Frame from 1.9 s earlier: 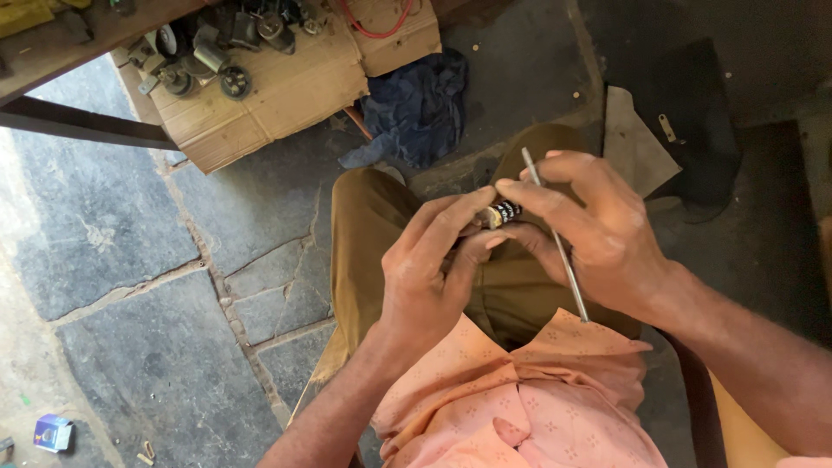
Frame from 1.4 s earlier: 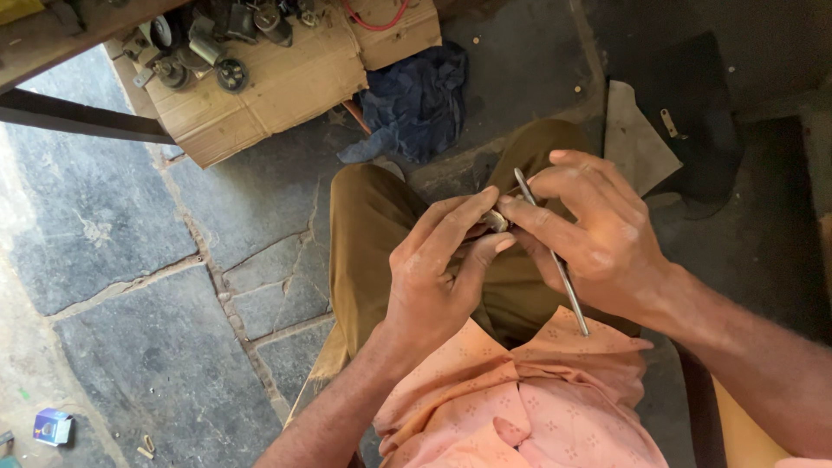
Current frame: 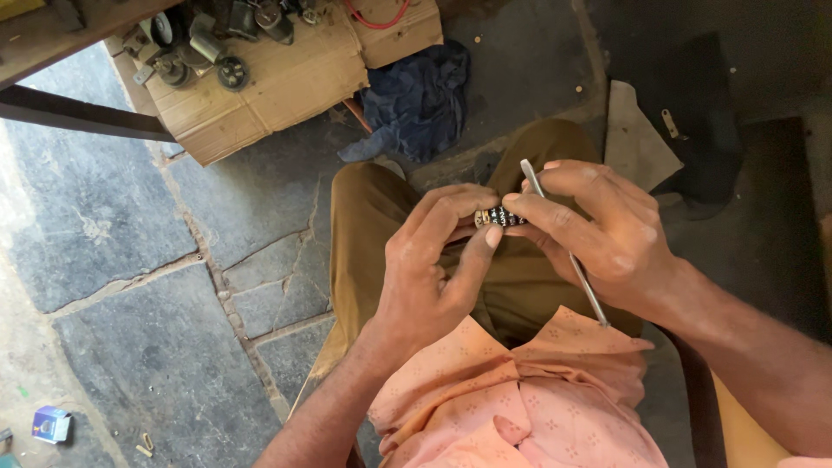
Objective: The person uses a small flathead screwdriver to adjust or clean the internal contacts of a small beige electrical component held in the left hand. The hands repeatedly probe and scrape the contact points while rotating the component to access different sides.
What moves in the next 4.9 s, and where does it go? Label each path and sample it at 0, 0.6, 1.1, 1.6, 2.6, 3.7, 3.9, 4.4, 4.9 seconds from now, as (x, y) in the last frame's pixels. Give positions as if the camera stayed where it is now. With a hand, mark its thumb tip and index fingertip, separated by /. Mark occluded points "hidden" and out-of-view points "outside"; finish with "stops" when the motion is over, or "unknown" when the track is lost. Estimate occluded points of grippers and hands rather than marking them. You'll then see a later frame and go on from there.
small metal flathead screwdriver: (566, 244) (574, 251) (561, 239) (570, 250) (566, 260) (571, 245) (565, 246) (558, 251) (584, 243)
small beige component with black number wheels: (501, 217) (506, 227) (502, 214) (511, 220) (513, 226) (510, 216) (507, 219) (509, 230) (520, 243)
left hand: (491, 232)/(487, 202) (502, 242)/(498, 207) (492, 229)/(487, 188) (492, 233)/(497, 198) (503, 236)/(500, 214) (494, 228)/(490, 198) (494, 235)/(489, 205) (496, 242)/(490, 210) (507, 243)/(509, 224)
right hand: (514, 224)/(519, 198) (516, 230)/(517, 202) (513, 230)/(505, 186) (516, 230)/(522, 197) (520, 235)/(520, 207) (513, 227)/(519, 196) (516, 229)/(520, 199) (509, 241)/(513, 200) (525, 222)/(516, 211)

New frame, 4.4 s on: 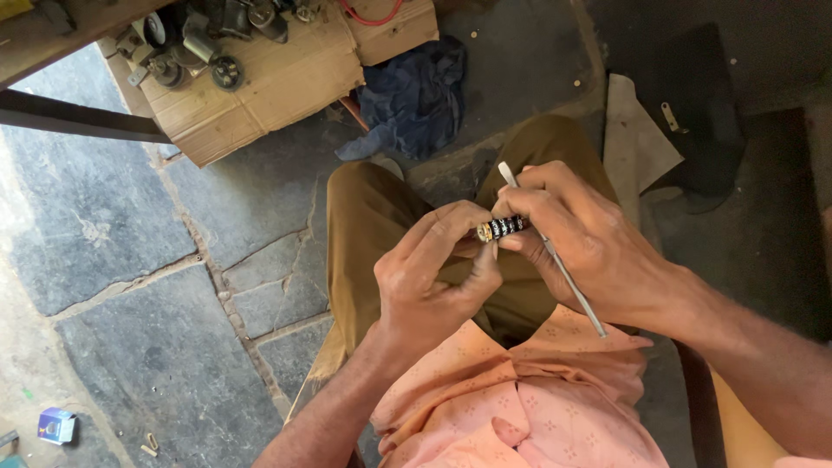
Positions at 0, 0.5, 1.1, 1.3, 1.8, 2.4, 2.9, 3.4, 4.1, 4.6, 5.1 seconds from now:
small metal flathead screwdriver: (553, 250) (579, 241) (561, 244) (558, 247) (567, 248) (572, 246) (565, 246) (567, 252) (570, 257) (578, 251) (579, 248)
small beige component with black number wheels: (502, 229) (514, 242) (502, 228) (504, 230) (504, 230) (501, 226) (499, 228) (504, 232) stops
left hand: (489, 241)/(482, 209) (500, 243)/(500, 224) (489, 240)/(481, 210) (487, 241)/(484, 213) (489, 238)/(484, 211) (483, 237)/(476, 203) (493, 240)/(484, 205) (488, 241)/(490, 212) (497, 249)/(495, 216) (485, 242)/(489, 215) (483, 240)/(487, 213)
right hand: (503, 240)/(506, 199) (518, 221)/(509, 209) (507, 237)/(507, 199) (509, 237)/(503, 202) (508, 239)/(505, 202) (511, 231)/(512, 196) (515, 228)/(516, 201) (513, 237)/(510, 208) (522, 237)/(528, 213) (516, 241)/(512, 203) (512, 243)/(514, 201)

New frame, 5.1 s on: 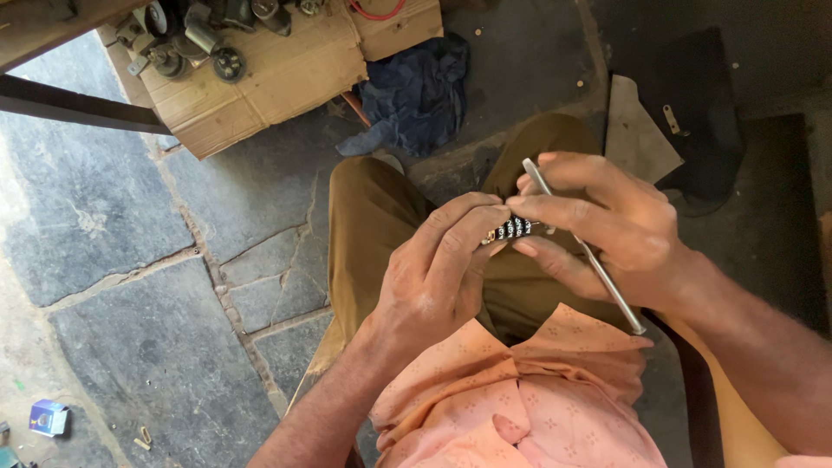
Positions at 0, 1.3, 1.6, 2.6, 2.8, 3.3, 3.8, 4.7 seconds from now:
small metal flathead screwdriver: (584, 246) (582, 267) (576, 268) (586, 261) (586, 267) (569, 244) (570, 235) (572, 247)
small beige component with black number wheels: (514, 229) (513, 237) (510, 232) (516, 234) (514, 235) (495, 215) (497, 214) (502, 223)
left hand: (487, 237)/(493, 210) (486, 238)/(497, 213) (496, 241)/(497, 211) (492, 238)/(498, 211) (488, 238)/(497, 211) (485, 225)/(481, 198) (486, 224)/(480, 194) (488, 234)/(485, 208)
right hand: (516, 240)/(519, 198) (520, 248)/(522, 220) (516, 241)/(527, 219) (521, 245)/(517, 214) (523, 244)/(521, 216) (516, 229)/(519, 201) (512, 233)/(512, 186) (515, 225)/(513, 191)

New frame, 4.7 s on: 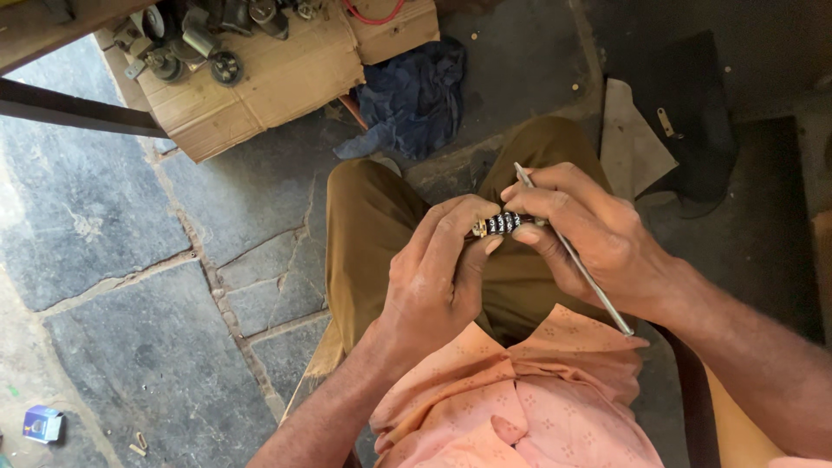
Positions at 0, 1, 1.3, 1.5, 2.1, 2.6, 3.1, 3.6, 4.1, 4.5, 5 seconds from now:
small metal flathead screwdriver: (572, 248) (581, 244) (580, 248) (581, 249) (586, 244) (589, 235) (597, 229) (596, 229) (590, 237) (602, 208) (579, 222)
small beige component with black number wheels: (503, 224) (508, 224) (512, 227) (512, 227) (510, 222) (506, 209) (505, 217) (504, 218) (511, 220) (492, 199) (490, 197)
left hand: (489, 234)/(486, 209) (483, 233)/(488, 205) (493, 236)/(491, 202) (495, 235)/(491, 202) (491, 231)/(485, 200) (481, 223)/(477, 179) (475, 216)/(482, 185) (476, 215)/(481, 186) (493, 226)/(493, 206) (459, 199)/(467, 185) (454, 202)/(471, 181)
right hand: (515, 226)/(514, 193) (513, 241)/(519, 193) (517, 236)/(521, 198) (516, 233)/(522, 197) (518, 228)/(525, 194) (526, 220)/(531, 183) (531, 209)/(526, 198) (529, 211)/(520, 197) (516, 231)/(512, 210) (536, 197)/(528, 163) (514, 228)/(526, 163)

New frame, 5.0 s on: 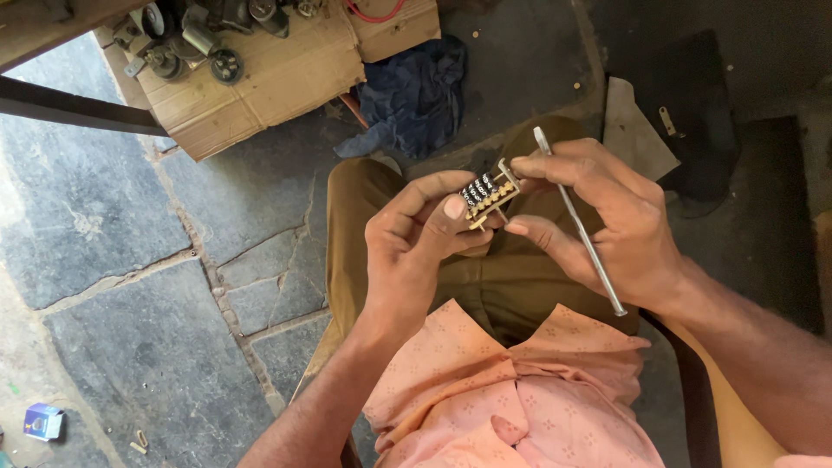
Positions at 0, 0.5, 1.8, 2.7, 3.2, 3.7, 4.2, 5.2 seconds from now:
small metal flathead screwdriver: (578, 221) (588, 225) (590, 239) (611, 224) (616, 221) (614, 221) (615, 221) (606, 228)
small beige component with black number wheels: (489, 196) (480, 180) (473, 198) (487, 197) (489, 199) (487, 202) (489, 203) (481, 194)
left hand: (453, 201)/(470, 180) (459, 200)/(459, 169) (481, 220)/(473, 183) (471, 218)/(474, 184) (472, 217)/(478, 185) (468, 210)/(475, 183) (475, 216)/(476, 179) (465, 209)/(464, 158)
right hand: (512, 227)/(525, 162) (525, 204)/(515, 179) (515, 227)/(511, 207) (532, 210)/(521, 213) (535, 214)/(527, 211) (532, 214)/(524, 212) (534, 215)/(524, 211) (525, 222)/(519, 217)

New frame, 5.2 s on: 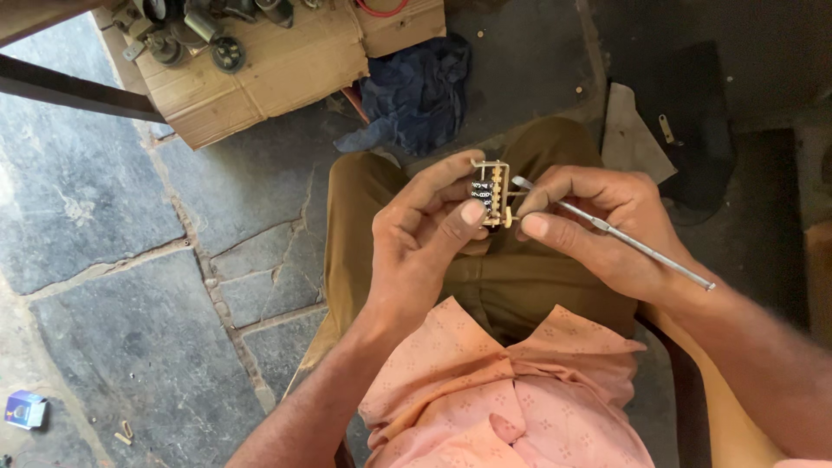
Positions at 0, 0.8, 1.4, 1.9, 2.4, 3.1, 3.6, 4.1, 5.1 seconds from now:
small metal flathead screwdriver: (614, 233) (600, 226) (600, 225) (596, 232) (600, 232) (580, 242) (580, 243) (574, 258) (559, 252)
small beige component with black number wheels: (490, 194) (497, 232) (499, 219) (502, 225) (500, 224) (505, 219) (504, 214) (513, 229) (498, 220)
left hand: (476, 208)/(475, 157) (478, 207)/(490, 204) (488, 225)/(493, 221) (483, 217)/(488, 227) (467, 205)/(491, 224) (487, 218)/(488, 217) (494, 221)/(491, 200) (501, 231)/(497, 216) (492, 224)/(484, 200)
right hand: (533, 223)/(526, 218) (525, 226)/(517, 196) (526, 222)/(522, 189) (523, 229)/(513, 202) (525, 224)/(517, 200) (512, 236)/(506, 204) (511, 234)/(511, 196) (518, 241)/(524, 210) (508, 241)/(505, 199)

